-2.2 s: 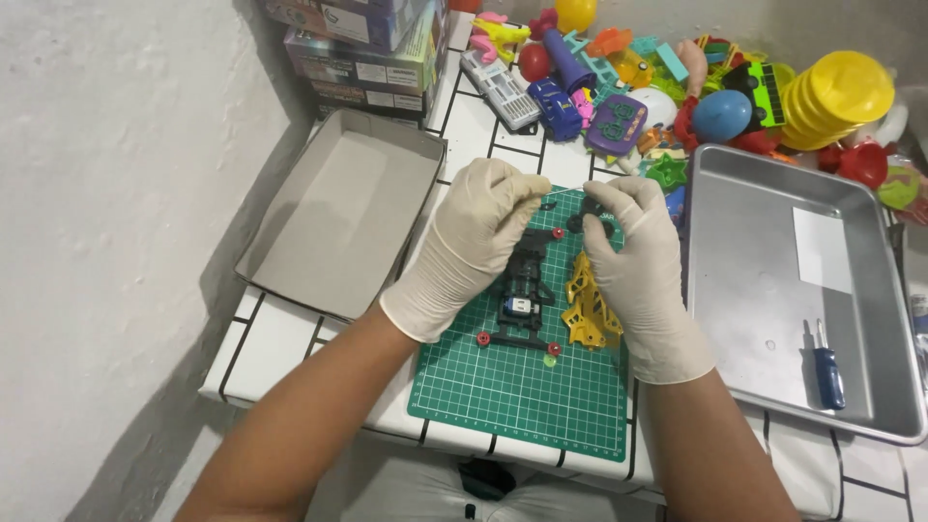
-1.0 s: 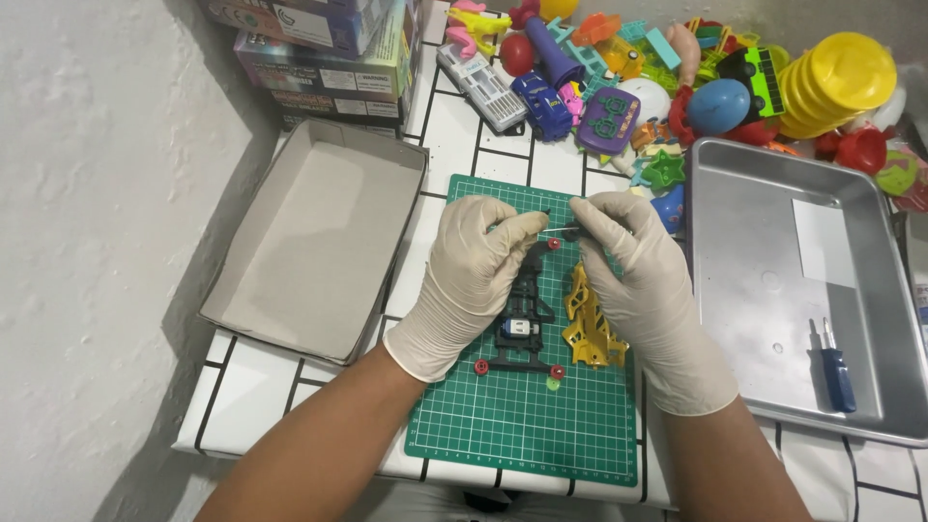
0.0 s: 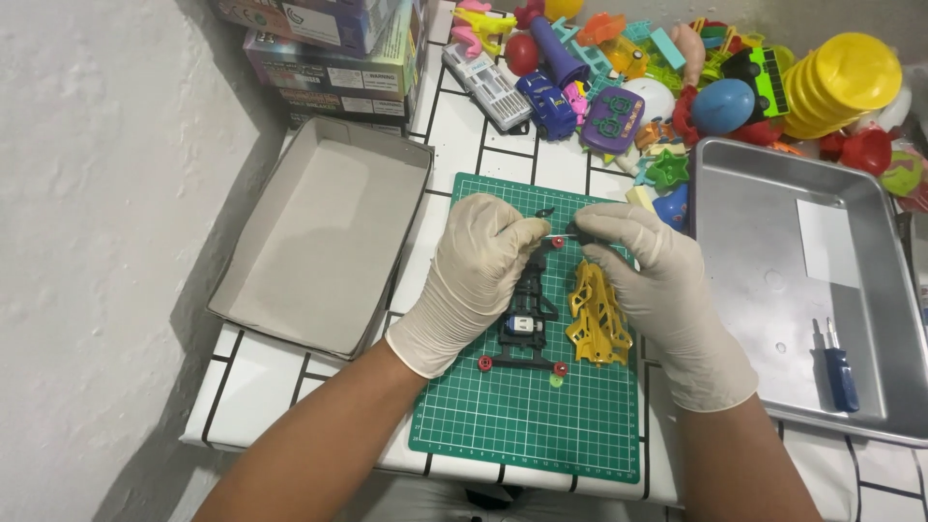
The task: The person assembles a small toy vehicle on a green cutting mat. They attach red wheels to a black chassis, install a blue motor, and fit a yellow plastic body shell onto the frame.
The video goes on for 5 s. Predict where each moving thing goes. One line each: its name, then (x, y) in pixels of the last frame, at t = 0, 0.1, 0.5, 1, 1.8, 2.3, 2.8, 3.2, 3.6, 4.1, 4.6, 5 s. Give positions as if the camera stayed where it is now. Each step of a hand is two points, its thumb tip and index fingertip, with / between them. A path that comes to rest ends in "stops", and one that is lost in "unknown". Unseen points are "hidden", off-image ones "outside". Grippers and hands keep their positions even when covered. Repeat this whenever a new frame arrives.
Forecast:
black toy car chassis: (525, 304) (525, 304) (525, 304) (526, 307) (512, 307) (510, 292) (504, 282) (504, 283) (503, 282) (506, 283) (507, 284) (517, 289)
black toy wheel: (586, 236) (586, 237) (594, 228) (648, 201) (654, 199) (684, 208) (577, 367) (543, 369) (541, 362) (538, 341) (537, 328) (544, 330)
thin metal axle: (558, 236) (558, 236) (561, 224) (610, 183) (620, 179) (649, 190) (582, 280) (538, 339) (538, 331) (537, 310) (538, 296) (546, 302)
left hand: (540, 226)/(543, 215) (543, 230)/(543, 225) (551, 237)/(550, 199) (522, 273)/(537, 227) (509, 286)/(539, 254) (518, 304)/(524, 262) (509, 305)/(524, 250) (519, 306)/(520, 256) (517, 305)/(519, 257) (518, 308)/(519, 262) (517, 311)/(519, 261) (556, 265)/(541, 246)
right hand: (582, 242)/(578, 218) (580, 246)/(579, 220) (588, 240)/(584, 209) (645, 211)/(652, 180) (651, 213)/(656, 178) (673, 216)/(686, 184) (561, 374)/(573, 355) (533, 381)/(537, 362) (533, 372)/(536, 354) (539, 346)/(540, 337) (537, 332)/(541, 321) (544, 339)/(545, 318)

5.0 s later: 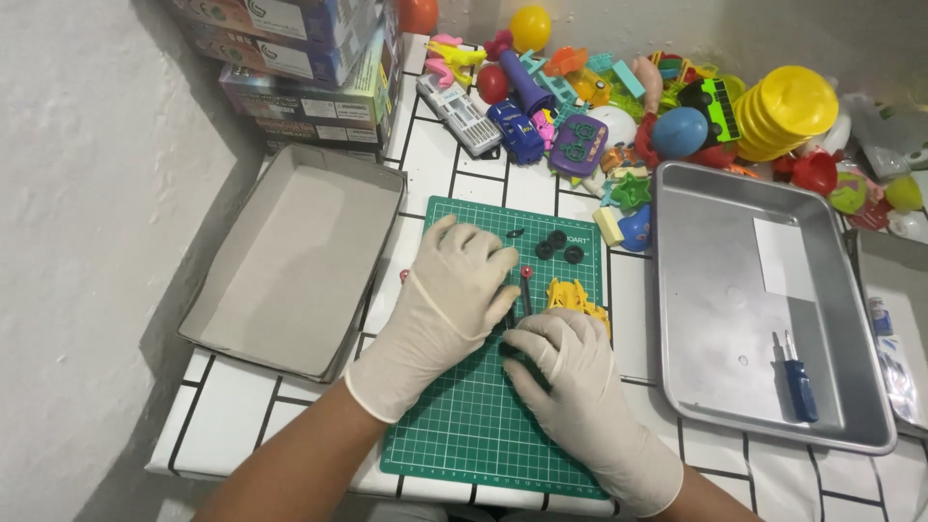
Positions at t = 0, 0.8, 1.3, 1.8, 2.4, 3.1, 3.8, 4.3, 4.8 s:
black toy wheel: (510, 348) (508, 345) (508, 345) (508, 345) (506, 347) (509, 350) (509, 350) (510, 349) (534, 318)
thin metal axle: (512, 320) (505, 325) (505, 325) (505, 325) (503, 320) (506, 323) (505, 323) (506, 322) (516, 295)
small green gear: (525, 396) (525, 396) (521, 394) (532, 297) hidden hidden hidden hidden hidden
left hand: (518, 284)/(504, 266) (541, 265)/(531, 254) (525, 268)/(522, 267) (519, 291)/(511, 296) (497, 277)/(492, 289) (494, 281)/(490, 292) (492, 284)/(486, 293) (490, 281)/(479, 296) (489, 267)/(493, 276)
right hand: (508, 357)/(508, 336) (555, 352)/(545, 353) (520, 393)/(530, 394) (535, 306)/(540, 296) (509, 346)/(514, 332) (515, 346)/(517, 335) (515, 347)/(518, 335) (515, 348)/(518, 336) (543, 320)/(544, 302)

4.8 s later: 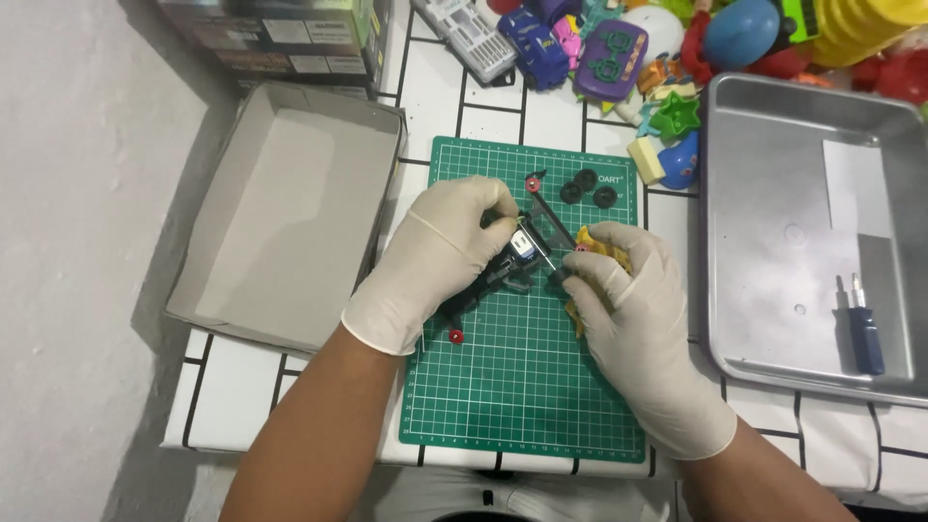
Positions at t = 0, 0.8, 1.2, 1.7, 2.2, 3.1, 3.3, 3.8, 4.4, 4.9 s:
black toy car chassis: (496, 265) (531, 209) (529, 212) (552, 228) (564, 215) (609, 210) (681, 182) (642, 200) (594, 230) (589, 235)
black toy wheel: (561, 274) (588, 172) (585, 180) (608, 186) (614, 184) (668, 172) (665, 175) (655, 184) (644, 194) (636, 192)
thin metal axle: (539, 249) (553, 158) (551, 166) (569, 178) (580, 177) (639, 157) (633, 160) (617, 170) (598, 181) (594, 185)
small green gear: hidden hidden hidden hidden hidden (620, 152) (615, 156) (600, 169) (583, 185) (575, 192)
black toy wheel: (571, 191) (571, 191) (571, 191) (571, 191) (571, 191) (571, 191) (571, 191) (572, 182) (545, 179) (549, 183)
left hand: (508, 220)/(513, 230) (513, 157)/(508, 146) (520, 164)/(508, 132) (539, 179)/(531, 151) (557, 186)/(552, 151) (555, 180)/(556, 134) (546, 184)/(561, 153) (562, 203)/(576, 189) (565, 194)/(555, 148) (571, 200)/(560, 154)
right hand: (573, 277)/(574, 258) (588, 175)/(598, 143) (590, 185)/(605, 155) (608, 193)/(623, 157) (615, 191)/(627, 164) (667, 177)/(672, 156) (759, 160)/(765, 140) (703, 170)/(712, 153) (633, 190)/(642, 166) (624, 190)/(633, 164)

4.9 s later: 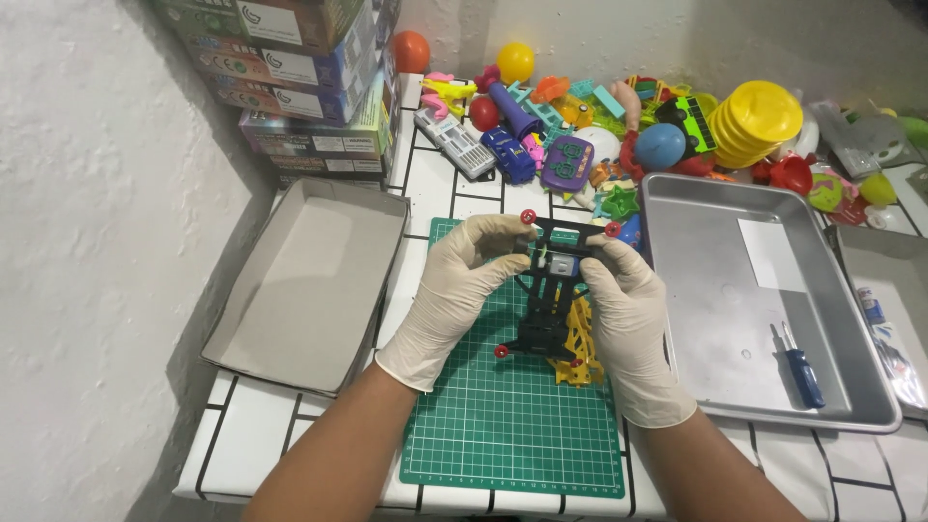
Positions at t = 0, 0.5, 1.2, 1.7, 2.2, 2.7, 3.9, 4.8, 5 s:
black toy car chassis: (554, 289) (550, 288) (547, 289) (547, 291) (547, 291) (534, 285) (535, 283) (504, 332) (504, 332)
black toy wheel: (590, 258) (586, 257) (582, 257) (581, 259) (581, 260) (571, 250) (484, 293) hidden hidden
small green gear: (541, 255) (537, 254) (535, 255) (534, 254) (537, 254) (523, 246) (514, 324) hidden hidden
black toy wheel: (521, 248) (517, 246) (521, 247) (523, 250) (523, 250) (508, 243) (523, 332) hidden hidden
left hand: (536, 259)/(527, 227) (535, 258)/(523, 226) (536, 258)/(524, 230) (539, 258)/(523, 235) (541, 258)/(525, 237) (541, 257)/(521, 215) (409, 204)/(443, 215) (418, 199)/(426, 202) (417, 199)/(429, 204)
right hand: (579, 255)/(584, 236) (579, 259)/(585, 239) (574, 262)/(581, 239) (572, 262)/(577, 241) (574, 261)/(577, 242) (543, 276)/(567, 231) (581, 254)/(597, 231) (457, 351)/(442, 362) (447, 328)/(442, 338)

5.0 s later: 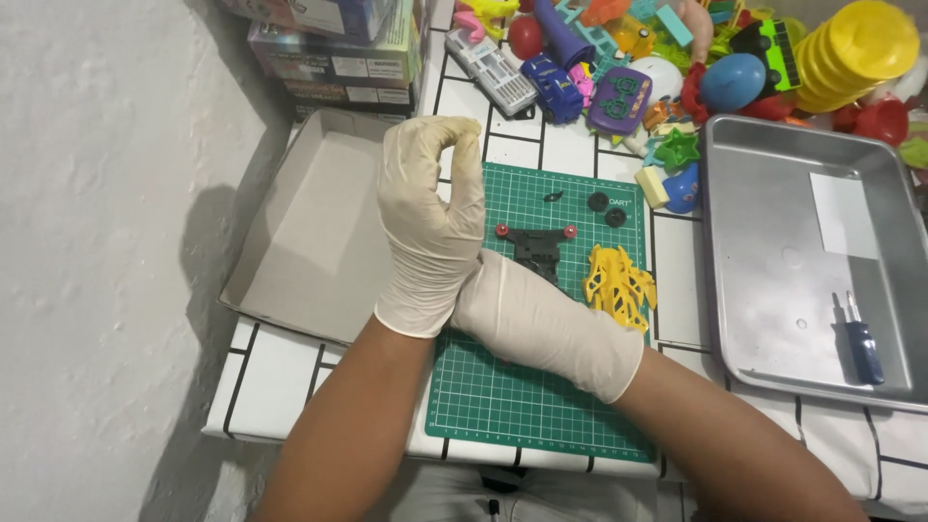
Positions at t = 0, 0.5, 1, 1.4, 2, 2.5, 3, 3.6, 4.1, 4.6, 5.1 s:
black toy wheel: (597, 202) (603, 194) (606, 188) (609, 184) (555, 210) (554, 211) (552, 212) (552, 213) (556, 225) (562, 203) (588, 217)
thin metal axle: hidden hidden hidden (662, 182) (574, 218) (574, 215) (572, 214) (572, 215) (572, 224) (572, 183) (572, 172)
left hand: (463, 138)/(475, 144) (527, 159)/(535, 147) (587, 206)/(600, 201) (602, 189)/(612, 176) (571, 218)/(574, 190) (571, 217)/(574, 184) (563, 219)/(573, 184) (565, 219)/(573, 186) (564, 231)/(571, 207) (577, 210)/(570, 178) (588, 215)/(582, 199)
right hand: (480, 285)/(474, 295) (584, 218)/(575, 208) (696, 179)/(690, 167) (687, 184)/(679, 174) (588, 222)/(577, 208) (594, 220)/(576, 209) (594, 217)/(575, 212) (593, 216)/(570, 214) (594, 227)/(572, 226) (601, 223)/(625, 157) (564, 218)/(583, 195)

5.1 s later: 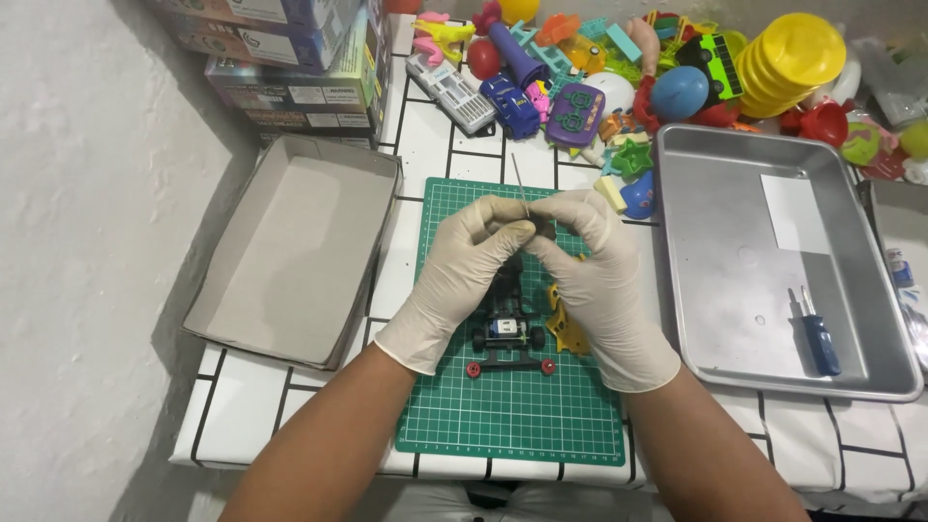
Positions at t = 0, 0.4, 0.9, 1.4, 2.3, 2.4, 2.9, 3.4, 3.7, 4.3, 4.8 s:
black toy car chassis: (506, 303) (506, 303) (505, 304) (505, 302) (504, 279) (503, 279) (497, 269) (497, 271) (500, 268) (634, 195) (595, 212)
black toy wheel: (478, 339) (478, 339) (478, 341) (478, 339) (472, 315) (471, 315) (464, 307) (507, 275) (532, 256) (583, 218) (545, 250)
small green gear: (526, 338) (526, 338) (526, 340) (527, 336) (521, 314) (519, 313) (512, 305) (505, 306) (507, 304) hidden hidden
black toy wheel: (536, 336) (536, 336) (537, 339) (537, 336) (530, 317) (529, 317) (525, 306) (521, 305) (523, 303) (630, 247) (602, 267)
black toy wheel: (534, 226) (575, 204) (577, 223) (582, 229) (603, 216) (603, 216) (569, 223) (543, 225) (538, 223) (687, 164) (640, 172)
black toy wheel: (575, 226) (575, 226) (575, 226) (575, 226) (575, 226) (575, 226) hidden hidden hidden hidden (503, 181)
thin metal axle: (519, 184) (550, 181) hidden hidden hidden hidden (540, 216) (581, 192) (606, 176) (660, 144) (608, 162)
left hand: (537, 224)/(532, 210) (516, 249)/(511, 218) (508, 280)/(502, 241) (504, 274)/(493, 247) (498, 244)/(511, 202) (498, 243)/(511, 200) (494, 232)/(505, 186) (501, 233)/(513, 176) (503, 232)/(514, 171) (564, 226)/(570, 199) (522, 188)/(522, 160)
right hand: (514, 229)/(529, 206) (567, 214)/(577, 176) (567, 236)/(553, 213) (565, 235)/(557, 217) (582, 212)/(577, 197) (581, 213)/(576, 198) (548, 231)/(553, 204) (527, 236)/(534, 212) (522, 239)/(533, 213) (672, 164)/(695, 157) (623, 179)/(645, 168)

